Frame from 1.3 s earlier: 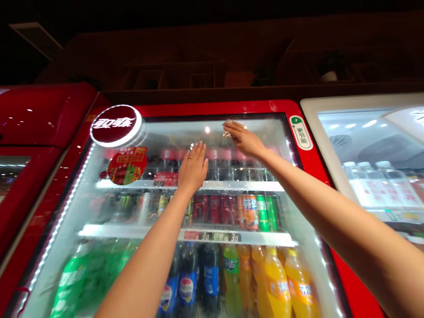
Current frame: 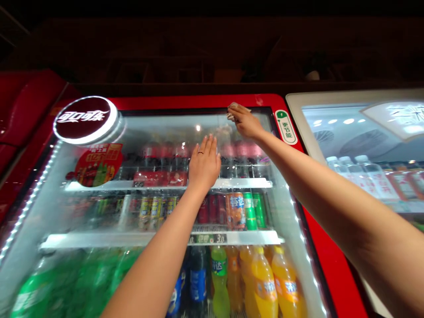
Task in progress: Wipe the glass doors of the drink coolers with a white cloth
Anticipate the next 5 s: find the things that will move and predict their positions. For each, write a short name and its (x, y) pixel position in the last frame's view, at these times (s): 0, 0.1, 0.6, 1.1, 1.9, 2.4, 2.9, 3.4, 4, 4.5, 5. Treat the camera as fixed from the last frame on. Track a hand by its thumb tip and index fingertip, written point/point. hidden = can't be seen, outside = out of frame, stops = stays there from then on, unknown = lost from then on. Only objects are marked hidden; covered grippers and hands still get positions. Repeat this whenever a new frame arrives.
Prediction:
crumpled white cloth: (233, 113) (231, 115) (235, 115) (250, 112) (267, 126) (280, 116) (266, 129) (249, 130) (255, 132) (242, 127) (220, 131)
left hand: (218, 154)/(216, 138) (217, 155)/(216, 139) (217, 155)/(215, 139) (243, 155)/(242, 139) (247, 158)/(245, 141) (246, 159)/(246, 142) unknown
right hand: (232, 119)/(223, 110) (230, 123)/(220, 113) (236, 124)/(226, 112) (249, 124)/(239, 108) (269, 131)/(255, 129) (279, 121)/(275, 110) (269, 139)/(254, 129) (256, 134)/(245, 132) (254, 134)/(247, 130) (242, 136)/(233, 125) (224, 137)/(215, 133)

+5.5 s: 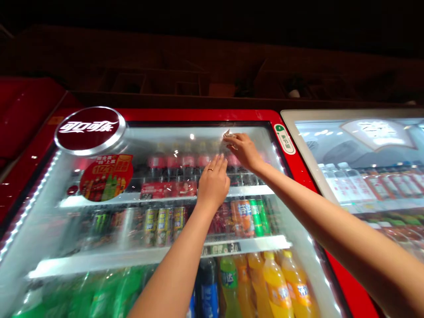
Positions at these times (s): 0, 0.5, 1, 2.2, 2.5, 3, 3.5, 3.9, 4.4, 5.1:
crumpled white cloth: (228, 138) (219, 140) (221, 137) (204, 142) (199, 134) (194, 135) (181, 138) (171, 145) (160, 150) (142, 147)
left hand: (223, 174)/(228, 159) (221, 174)/(226, 163) (203, 183)/(206, 162) (160, 185)/(166, 166) (162, 185)/(166, 167) (162, 186)/(166, 167) (137, 185)/(150, 168) (114, 190)/(126, 172) (114, 191)/(125, 172) (112, 195)/(125, 175)
right hand: (230, 144)/(224, 140) (220, 145)/(213, 140) (223, 147)/(212, 138) (204, 152)/(196, 142) (198, 143)/(191, 136) (195, 144)/(186, 137) (181, 146)/(173, 140) (173, 156)/(163, 147) (161, 157)/(152, 148) (142, 155)/(135, 147)

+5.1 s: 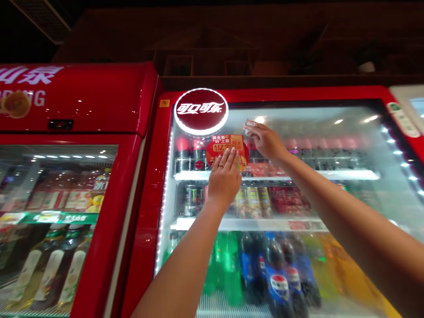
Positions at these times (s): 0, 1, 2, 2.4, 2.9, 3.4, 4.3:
crumpled white cloth: (249, 127) (231, 129) (224, 138) (218, 144) (209, 145) (179, 142) (186, 116)
left hand: (234, 170)/(239, 153) (196, 174)/(201, 157) (197, 175)/(201, 157) (196, 176)/(202, 158) (191, 178)/(200, 162) (171, 184)/(180, 164) (166, 181)/(171, 158)
right hand: (250, 135)/(237, 127) (233, 136)/(222, 130) (229, 148)/(214, 136) (224, 153)/(207, 144) (216, 153)/(200, 143) (188, 152)/(169, 145) (195, 123)/(181, 115)

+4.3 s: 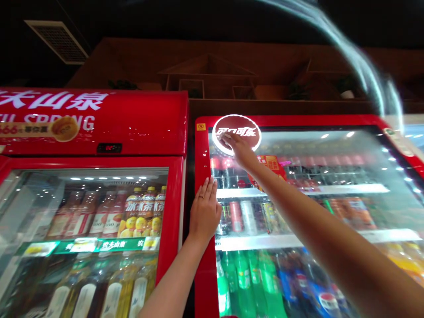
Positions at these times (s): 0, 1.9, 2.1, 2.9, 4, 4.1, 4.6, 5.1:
crumpled white cloth: (225, 139) (218, 129) (232, 121) (205, 130) (208, 163) (210, 171) (212, 177) (215, 181)
left hand: (213, 200)/(218, 178) (217, 169)/(219, 155) (216, 170)/(219, 157) (209, 192)/(216, 175) (207, 197)/(216, 180) (206, 198)/(216, 181) (215, 202)/(208, 180) (212, 202)/(210, 181)
right hand: (234, 145)/(219, 137) (225, 130)/(212, 128) (236, 126)/(225, 123) (213, 134)/(199, 132) (220, 173)/(204, 165) (221, 178)/(204, 171) (219, 187)/(205, 176) (220, 190)/(209, 183)

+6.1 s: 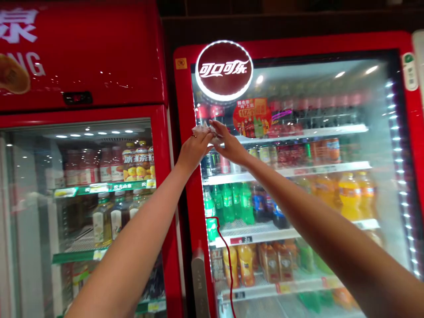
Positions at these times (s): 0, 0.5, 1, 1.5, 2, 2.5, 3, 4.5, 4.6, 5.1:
crumpled white cloth: (201, 131) (212, 135) (216, 132) (231, 135) (245, 132) (256, 127) (257, 126) (266, 121) (269, 122) (274, 122)
left hand: (209, 144)/(214, 134) (214, 141)/(222, 135) (210, 142)/(221, 124) (227, 143)/(239, 131) (239, 140)/(253, 128) (251, 139)/(263, 127) (255, 137)/(267, 123) (263, 130)/(275, 118) (267, 132)/(278, 118) (274, 132)/(281, 119)
right hand: (216, 144)/(209, 119) (248, 167)/(240, 152) (248, 167)/(243, 151) (259, 165)/(257, 148) (277, 155)/(283, 136) (276, 155)/(282, 136) (277, 155)/(279, 136) (301, 155)/(305, 138) (301, 155)/(305, 138) (316, 158)/(314, 140)

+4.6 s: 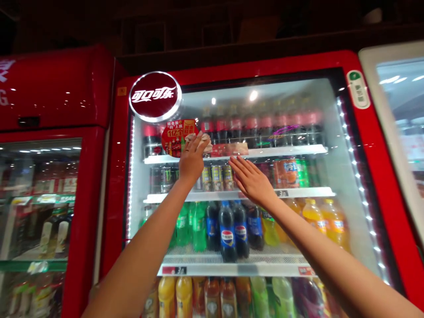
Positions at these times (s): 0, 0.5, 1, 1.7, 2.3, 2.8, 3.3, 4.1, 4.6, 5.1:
crumpled white cloth: (200, 143) (205, 143) (208, 143) (221, 144) (215, 134) (195, 134) (213, 134) (232, 129) (235, 123) (236, 125)
left hand: (198, 153)/(210, 139) (204, 152)/(214, 139) (208, 154)/(219, 136) (218, 155)/(230, 140) (212, 146)/(225, 133) (194, 143)/(203, 127) (211, 147)/(225, 133) (233, 141)/(245, 125) (234, 135)/(246, 116) (232, 136)/(243, 120)
right hand: (235, 178)/(229, 160) (252, 182)/(243, 162) (254, 181)/(252, 162) (255, 180)/(256, 164) (255, 180)/(254, 164) (256, 182)/(251, 165) (256, 182)/(252, 164) (257, 182)/(251, 163) (289, 161)/(297, 140) (286, 162)/(299, 142)

